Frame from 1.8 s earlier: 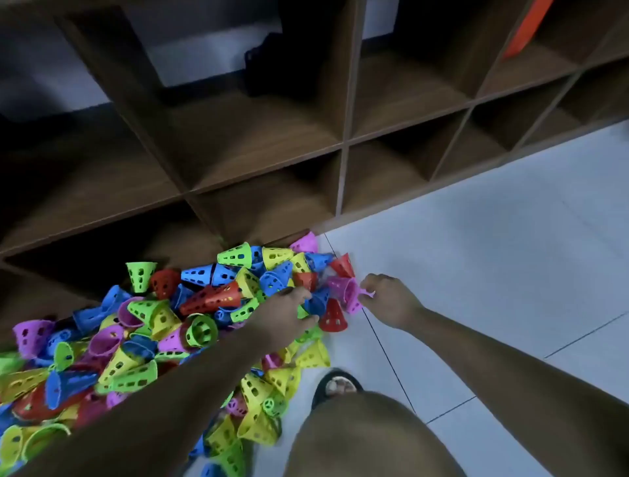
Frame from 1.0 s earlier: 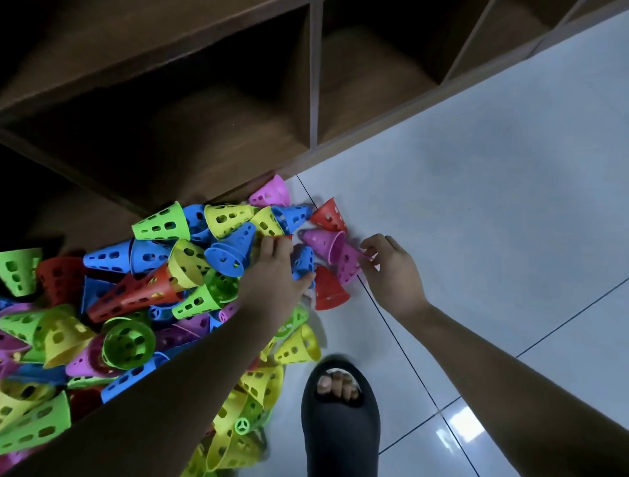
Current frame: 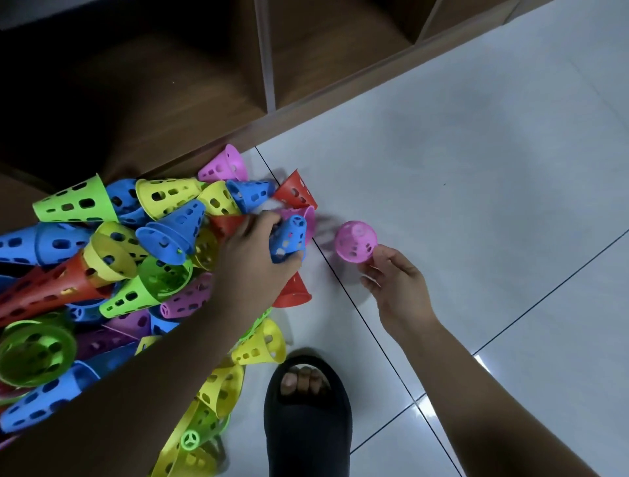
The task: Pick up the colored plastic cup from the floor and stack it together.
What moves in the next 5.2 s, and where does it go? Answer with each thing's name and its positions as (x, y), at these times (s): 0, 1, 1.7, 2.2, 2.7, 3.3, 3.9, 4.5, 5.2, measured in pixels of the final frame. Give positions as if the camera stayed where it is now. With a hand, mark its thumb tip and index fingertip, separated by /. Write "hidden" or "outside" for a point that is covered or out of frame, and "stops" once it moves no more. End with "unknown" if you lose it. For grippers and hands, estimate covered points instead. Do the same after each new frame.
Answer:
pink plastic cup: (355, 242) (325, 261) (315, 269) (315, 269) hidden hidden hidden hidden hidden
red plastic cup: (292, 292) (292, 292) (288, 273) (297, 239) (322, 255) hidden hidden hidden hidden
pink plastic cup: (303, 218) (303, 218) (295, 221) (342, 212) (360, 211) (312, 259) (306, 261) (306, 261) hidden
blue plastic cup: (250, 194) (250, 194) (250, 194) (250, 194) (250, 194) (250, 194) (264, 202) (268, 205) (303, 240)
red plastic cup: (295, 191) (295, 191) (295, 191) (295, 191) (295, 191) (295, 191) (295, 191) (295, 191) (286, 156)
left hand: (299, 255)/(280, 227) (310, 272)/(283, 248) (306, 289)/(279, 252) (316, 261)/(292, 214) (341, 271)/(321, 236) (279, 254)/(283, 216) (262, 218)/(252, 184) (268, 225)/(253, 197) (317, 255)/(297, 226)
right hand: (375, 253)/(370, 253) (350, 265)/(344, 269) (288, 233)/(307, 219) (347, 215)/(345, 223) (364, 228)/(365, 220) (303, 281)/(318, 239) (335, 218)/(322, 186) (319, 181)/(322, 163) (295, 166)/(303, 175)

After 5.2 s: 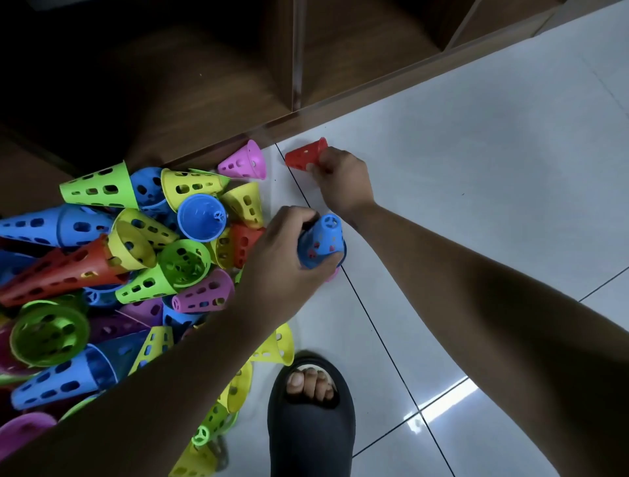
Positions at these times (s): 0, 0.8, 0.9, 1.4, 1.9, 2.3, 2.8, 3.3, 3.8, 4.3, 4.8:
blue plastic cup: (321, 241) (299, 255) hidden hidden hidden hidden hidden hidden hidden hidden hidden
red plastic cup: (307, 155) (318, 240) (308, 246) (308, 251) (308, 251) (308, 251) hidden hidden hidden hidden hidden
yellow plastic cup: (275, 346) (275, 346) (275, 346) (275, 346) (265, 348) (302, 303) (302, 249) (299, 254) (299, 254) hidden hidden
green plastic cup: (252, 319) (252, 319) (252, 319) (252, 319) (253, 317) (243, 303) (248, 260) (266, 234) (298, 210) (307, 242) (304, 248)
green plastic cup: (251, 284) (251, 284) (251, 284) (251, 284) (251, 284) (251, 284) (251, 284) (251, 284) (283, 287) (309, 289) (327, 276)
left hand: (335, 257)/(316, 226) (303, 267)/(292, 248) (285, 274)/(278, 249) (264, 349)/(249, 303) (266, 334)/(253, 282) (261, 323)/(240, 267) (258, 287)/(234, 236) (286, 252)/(259, 227) (318, 217)/(303, 199) (318, 252)/(306, 225) (309, 264)/(310, 226)
right hand: (315, 166)/(322, 175) (345, 242)/(336, 260) (334, 247)/(330, 265) (273, 344)/(289, 349) (284, 345)/(288, 353) (340, 299)/(331, 308) (337, 251)/(328, 255) (311, 283)/(306, 290) (284, 302)/(287, 311) (345, 287)/(336, 303) (361, 275)/(352, 293)

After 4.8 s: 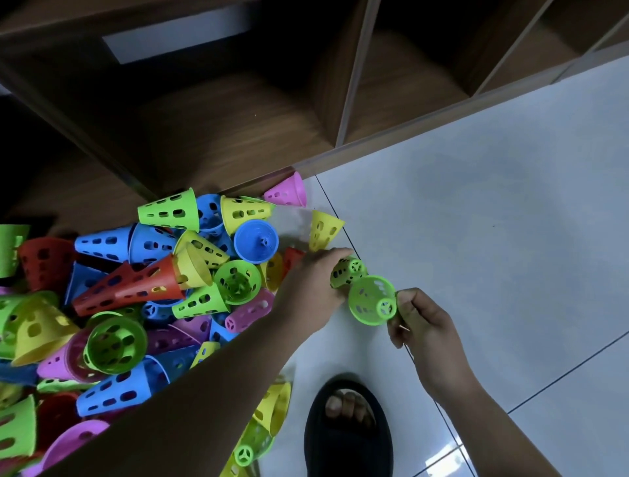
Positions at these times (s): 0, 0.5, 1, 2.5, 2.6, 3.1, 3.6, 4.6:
green plastic cup: (372, 300) (350, 270) (347, 275) hidden hidden hidden hidden hidden
yellow plastic cup: (324, 229) (324, 229) (328, 230) (356, 268) (359, 273) hidden hidden hidden
blue plastic cup: (255, 241) (255, 241) (265, 235) (312, 215) (331, 230) (354, 272) (348, 273) (348, 273)
pink plastic cup: (250, 311) (250, 311) (250, 311) (250, 311) (250, 311) (250, 311) (250, 311) (279, 308)
green plastic cup: (238, 281) (238, 281) (238, 281) (238, 281) (238, 281) (238, 281) (238, 281) (241, 265)
left hand: (351, 288)/(352, 252) (276, 252)/(262, 221) (275, 254)/(256, 217) (331, 247)/(302, 208) (347, 264)/(322, 226) (357, 295)/(348, 258) (275, 291)/(271, 266) (242, 283)/(235, 275)
right hand: (402, 301)/(395, 317) (377, 267)/(375, 282) (350, 229)/(356, 228) (376, 270)/(366, 285) (375, 278)/(364, 291) (365, 302)/(358, 307) (309, 308)/(312, 307) (286, 310)/(292, 293)

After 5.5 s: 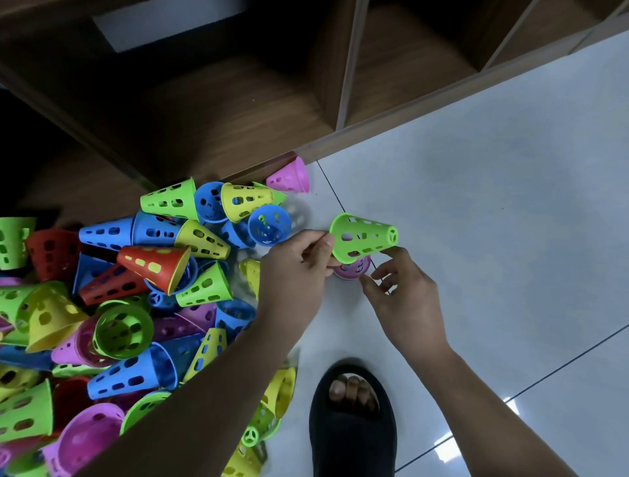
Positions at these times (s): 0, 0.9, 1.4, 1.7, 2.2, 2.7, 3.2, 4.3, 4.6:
green plastic cup: (360, 238) (343, 262) (343, 262) (343, 262) (343, 262) hidden hidden hidden hidden
red plastic cup: (302, 257) (302, 257) (290, 287) (295, 290) (352, 253) (351, 257) hidden hidden hidden
yellow plastic cup: (252, 275) (258, 281) (261, 280) (271, 294) (278, 299) (304, 237) (340, 250) (315, 261) (315, 261)
pink plastic cup: (289, 176) (289, 176) (289, 176) (289, 176) (289, 176) (289, 176) (289, 176) (288, 177) (305, 186)
yellow plastic cup: (245, 200) (245, 200) (245, 200) (245, 200) (245, 200) (245, 200) (245, 200) (250, 201) (259, 208)
left hand: (327, 236)/(339, 237) (267, 276)/(260, 266) (263, 281)/(257, 277) (277, 303)/(259, 287) (267, 316)/(269, 267) (318, 246)/(304, 223) (350, 258)/(341, 233) (241, 198)/(223, 184) (244, 199)/(235, 191)
right hand: (364, 277)/(376, 252) (317, 285)/(323, 270) (308, 289)/(313, 290) (326, 289)/(326, 295) (378, 262)/(368, 278) (372, 279)/(372, 268) (360, 284)/(353, 267) (306, 187)/(307, 191) (335, 192)/(328, 198)

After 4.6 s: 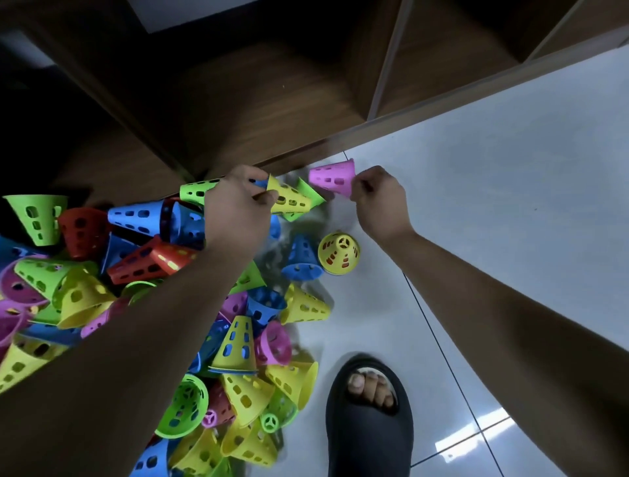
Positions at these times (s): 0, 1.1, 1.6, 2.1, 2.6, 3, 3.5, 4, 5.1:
pink plastic cup: (333, 177) (340, 260) (329, 263) hidden hidden hidden hidden hidden hidden
yellow plastic cup: (289, 197) (346, 230) (344, 254) (344, 254) (344, 254) (344, 254) hidden hidden hidden
blue plastic cup: (301, 259) (301, 259) (301, 259) (303, 254) (299, 229) (332, 217) (335, 243) hidden hidden
green plastic cup: (307, 199) (307, 199) (307, 199) (313, 215) (337, 203) (389, 202) (372, 214) (340, 249) (340, 249)
green plastic cup: (198, 192) (198, 192) (198, 192) (198, 192) (198, 192) (198, 192) (198, 192) (198, 192) (233, 202)
left hand: (271, 187)/(263, 178) (306, 225)/(311, 221) (295, 250)/(291, 244) (297, 259)/(296, 245) (280, 243)/(265, 227) (295, 228)/(299, 218) (303, 244)/(318, 235) (292, 245)/(296, 238) (223, 192)/(239, 182)
right hand: (363, 185)/(354, 190) (366, 254)/(366, 259) (368, 221)/(364, 226) (320, 210)/(330, 215) (354, 203)/(358, 209) (412, 220)/(407, 224) (389, 232)/(388, 244) (371, 268)/(368, 275) (315, 310)/(313, 306)

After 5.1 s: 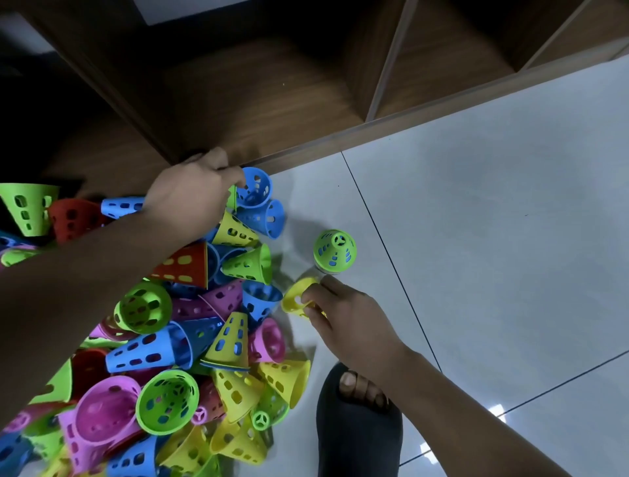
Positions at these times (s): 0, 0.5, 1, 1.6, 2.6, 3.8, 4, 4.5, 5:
yellow plastic cup: (301, 297) (303, 264) (339, 250) (324, 245) hidden hidden hidden hidden hidden
green plastic cup: (231, 198) (232, 200) (250, 188) (302, 179) (315, 248) (315, 248) (315, 248) hidden hidden
blue plastic cup: (254, 187) (254, 187) (254, 187) hidden (300, 176) (321, 213) (314, 227) hidden hidden
blue plastic cup: (263, 217) (263, 217) (263, 217) (263, 217) (279, 218) (258, 142) (269, 150) (315, 236) (319, 237)
left hand: (221, 188)/(237, 178) (232, 195)/(241, 186) (248, 188)/(247, 182) (263, 175)/(269, 177) (273, 213)/(282, 205) (227, 147)/(229, 167) (227, 155)/(238, 185) (285, 228)/(285, 249) (222, 288)/(223, 275)
right hand: (310, 308)/(308, 304) (336, 270)/(335, 284) (361, 259)/(356, 269) (349, 257)/(351, 263) (320, 192)/(326, 193) (353, 229)/(343, 237) (344, 237)/(337, 247) (340, 270)/(337, 277) (259, 310)/(266, 305)

